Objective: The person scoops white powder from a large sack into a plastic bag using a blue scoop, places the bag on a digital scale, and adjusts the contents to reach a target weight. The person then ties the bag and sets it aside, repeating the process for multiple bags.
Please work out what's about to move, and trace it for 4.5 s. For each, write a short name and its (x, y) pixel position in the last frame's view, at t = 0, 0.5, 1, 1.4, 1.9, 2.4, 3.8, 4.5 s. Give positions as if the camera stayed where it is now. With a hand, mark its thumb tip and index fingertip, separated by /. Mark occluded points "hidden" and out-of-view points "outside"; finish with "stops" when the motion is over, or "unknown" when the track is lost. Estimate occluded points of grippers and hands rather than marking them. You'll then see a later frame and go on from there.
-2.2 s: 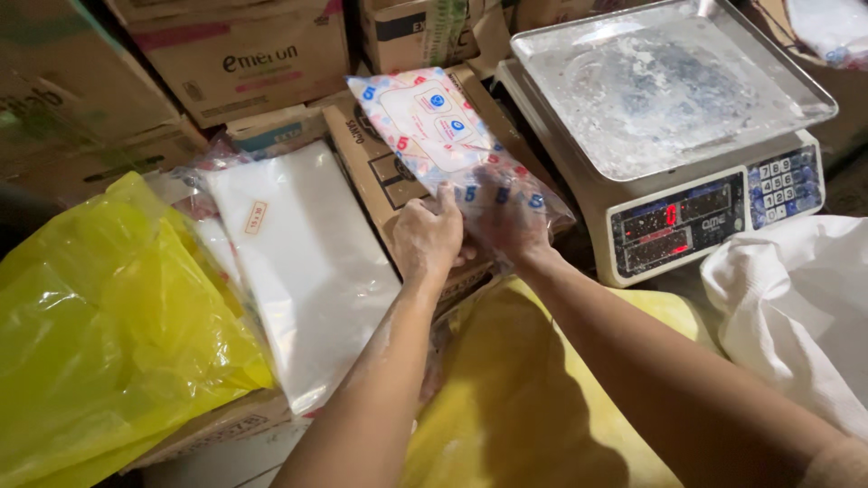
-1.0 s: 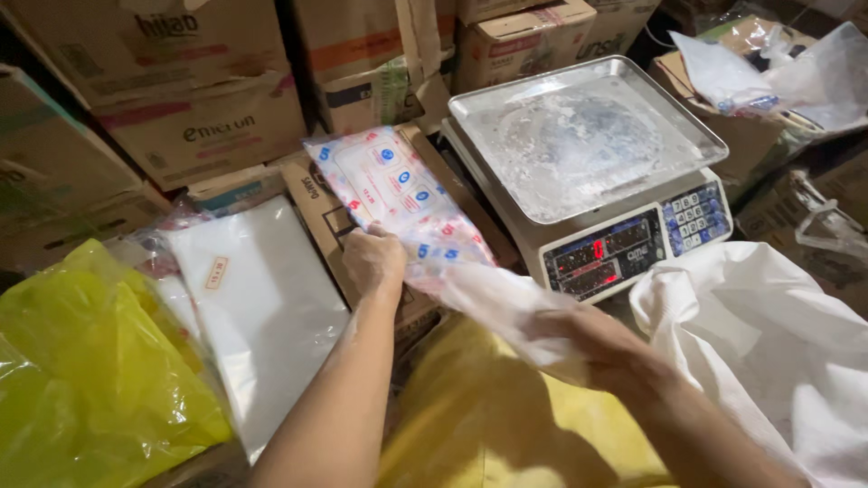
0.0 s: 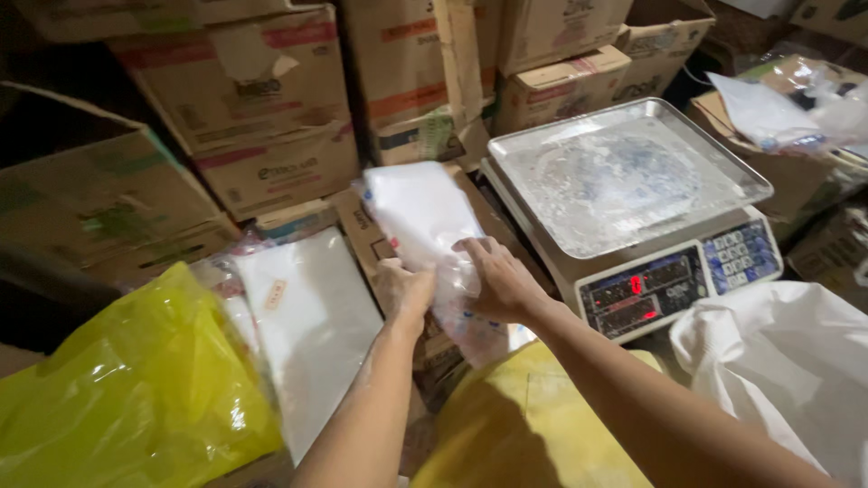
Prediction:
single clear plastic bag: hidden hidden (528, 242) (594, 243) (682, 276) (683, 296) (677, 296) (681, 302)
left hand: (432, 261)/(400, 263) (408, 250)/(384, 246) (569, 232)/(539, 215) (563, 211)/(577, 218) (674, 266)/(662, 243) (719, 303)/(725, 299) (745, 317)/(741, 299) (747, 324)/(746, 304)
right hand: (470, 297)/(459, 253) (482, 258)/(485, 268) (546, 221)/(535, 227) (652, 242)/(645, 243) (697, 292)/(688, 279) (747, 380)/(736, 375) (745, 364)/outside (704, 403)/(718, 360)

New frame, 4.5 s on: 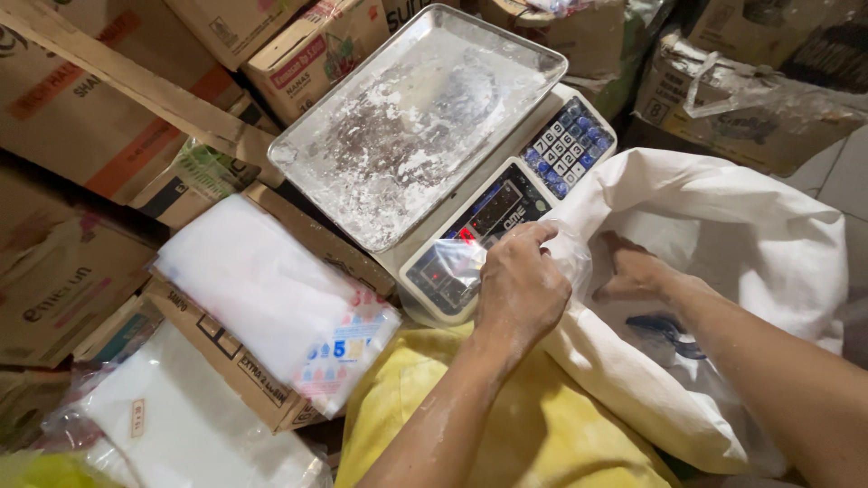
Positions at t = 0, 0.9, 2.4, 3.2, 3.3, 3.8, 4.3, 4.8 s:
single clear plastic bag: (486, 260) (465, 286) (610, 297) (678, 294) (682, 303) (710, 333) (727, 335) (720, 330)
clear plastic cup: hidden hidden (748, 226) (800, 213) (797, 209) (810, 211) (840, 214) (837, 200)
left hand: (551, 257)/(551, 229) (522, 284)/(532, 251) (618, 255)/(621, 255) (710, 224)/(715, 230) (730, 222)/(721, 236) (721, 274)/(686, 219) (742, 271)/(706, 216) (722, 262)/(699, 210)
right hand: (603, 297)/(604, 246) (612, 317)/(610, 298) (837, 242)/(833, 212) (741, 212)/outside (728, 214)/(862, 98) (735, 239)/(820, 129) (764, 235)/(862, 129) (761, 222)/(861, 116)

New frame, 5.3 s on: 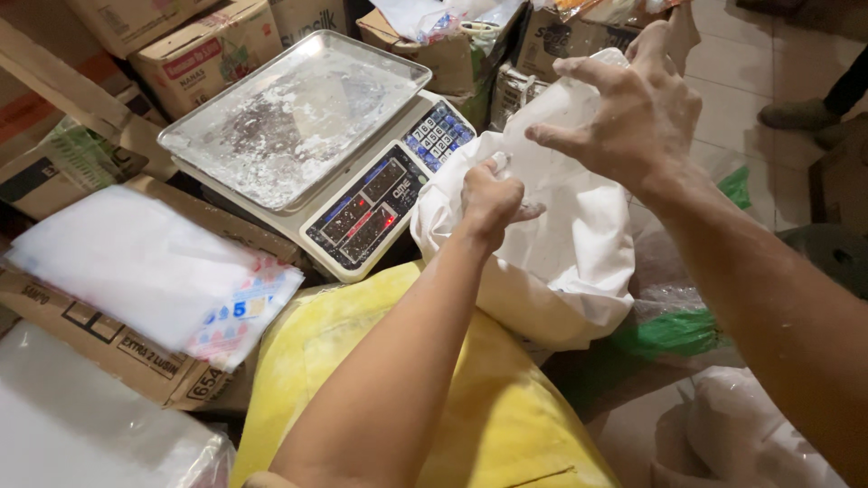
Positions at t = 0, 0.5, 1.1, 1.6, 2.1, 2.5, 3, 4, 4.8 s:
single clear plastic bag: (529, 237) (493, 238) (505, 228) (513, 228) (523, 221) (523, 139) (328, 11) (253, 53) (270, 60)
clear plastic cup: (570, 115) (579, 147) hidden hidden hidden hidden hidden hidden hidden
left hand: (513, 187)/(507, 158) (475, 192)/(466, 167) (489, 200)/(480, 206) (490, 201)/(489, 185) (501, 179)/(497, 189) (496, 78)/(498, 84) outside outside/(233, 24) (214, 84)/(254, 106)
right hand: (534, 137)/(572, 62) (537, 171)/(591, 114) (530, 183)/(532, 193) (535, 190)/(536, 189) (558, 164)/(556, 151) (569, 65)/(569, 41) outside outside (340, 88)/(351, 91)

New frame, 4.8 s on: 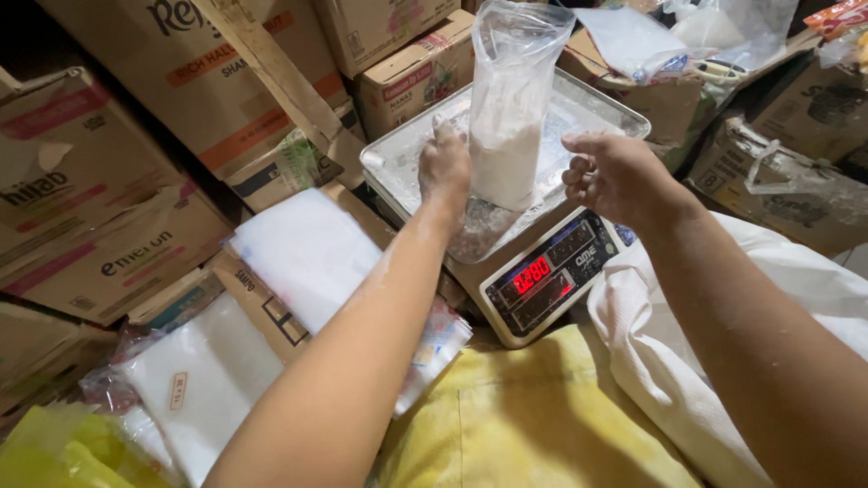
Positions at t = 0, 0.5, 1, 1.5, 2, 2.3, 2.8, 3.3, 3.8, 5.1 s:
single clear plastic bag: (511, 111) (511, 111) (511, 111) (511, 111) (511, 111) (511, 111) (511, 111) (504, 91) (506, 115) (512, 123)
blue scoop: hidden hidden hidden (733, 383) (730, 343) (709, 321) (728, 258) outside (512, 65) (590, 60)
left hand: (440, 122)/(463, 140) (594, 227)/(576, 223) (733, 457)/(723, 405) (736, 475)/(751, 467) (762, 450)/(746, 409) (732, 399)/(727, 379) (611, 279)/(612, 258) (490, 146)/(442, 98) (505, 147)/(450, 101) (494, 167)/(472, 133)
right hand: (565, 141)/(576, 145) (638, 224)/(643, 219) (707, 407)/(710, 412) (796, 371)/(806, 395) (807, 358)/(807, 365) (773, 351)/(779, 367) (804, 304)/(776, 327) outside (546, 38)/(574, 29) (668, 52)/(682, 85)

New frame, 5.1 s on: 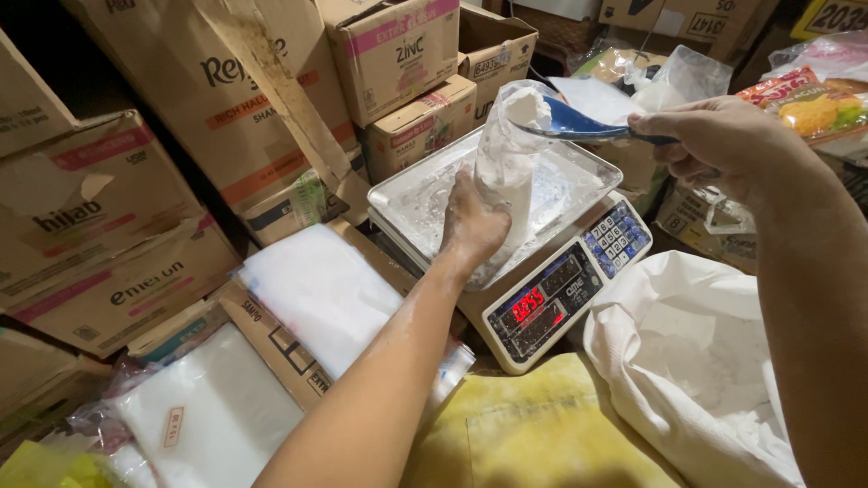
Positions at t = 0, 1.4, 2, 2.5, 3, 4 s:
blue scoop: (576, 125) (555, 151) (583, 124) (584, 127) (586, 126) (721, 248)
left hand: (497, 209)/(476, 180) (521, 198)/(475, 164) (491, 198)/(458, 179) (493, 205)/(462, 188) (493, 192)/(449, 184) (623, 246)/(610, 216)
right hand: (638, 122)/(650, 147) (581, 140)/(593, 144) (652, 119)/(656, 126) (654, 127)/(661, 137) (658, 128)/(663, 139) (809, 273)/(804, 287)

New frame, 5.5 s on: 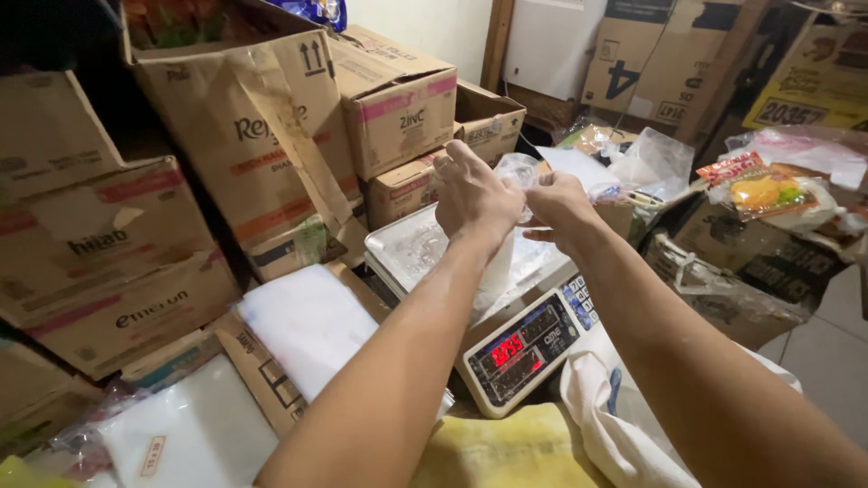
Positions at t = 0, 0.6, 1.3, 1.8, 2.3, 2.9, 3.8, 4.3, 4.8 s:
single clear plastic bag: (502, 230) (484, 205) (484, 218) (479, 236) (491, 247) (484, 289) (461, 408) (480, 352) (471, 371)
left hand: (506, 179)/(460, 151) (454, 129)/(450, 130) (497, 185)/(462, 159) (499, 226)/(469, 176) (488, 210)/(505, 227) (511, 215)/(518, 241) (495, 338)/(510, 356) (501, 258)/(507, 291) (507, 288)/(532, 291)
right hand: (516, 193)/(524, 194) (530, 151)/(525, 152) (485, 239)/(480, 204) (488, 201)/(482, 203) (496, 205)/(496, 225) (529, 169)/(524, 170) (455, 376)/(493, 312) (552, 274)/(514, 265) (548, 274)/(512, 262)

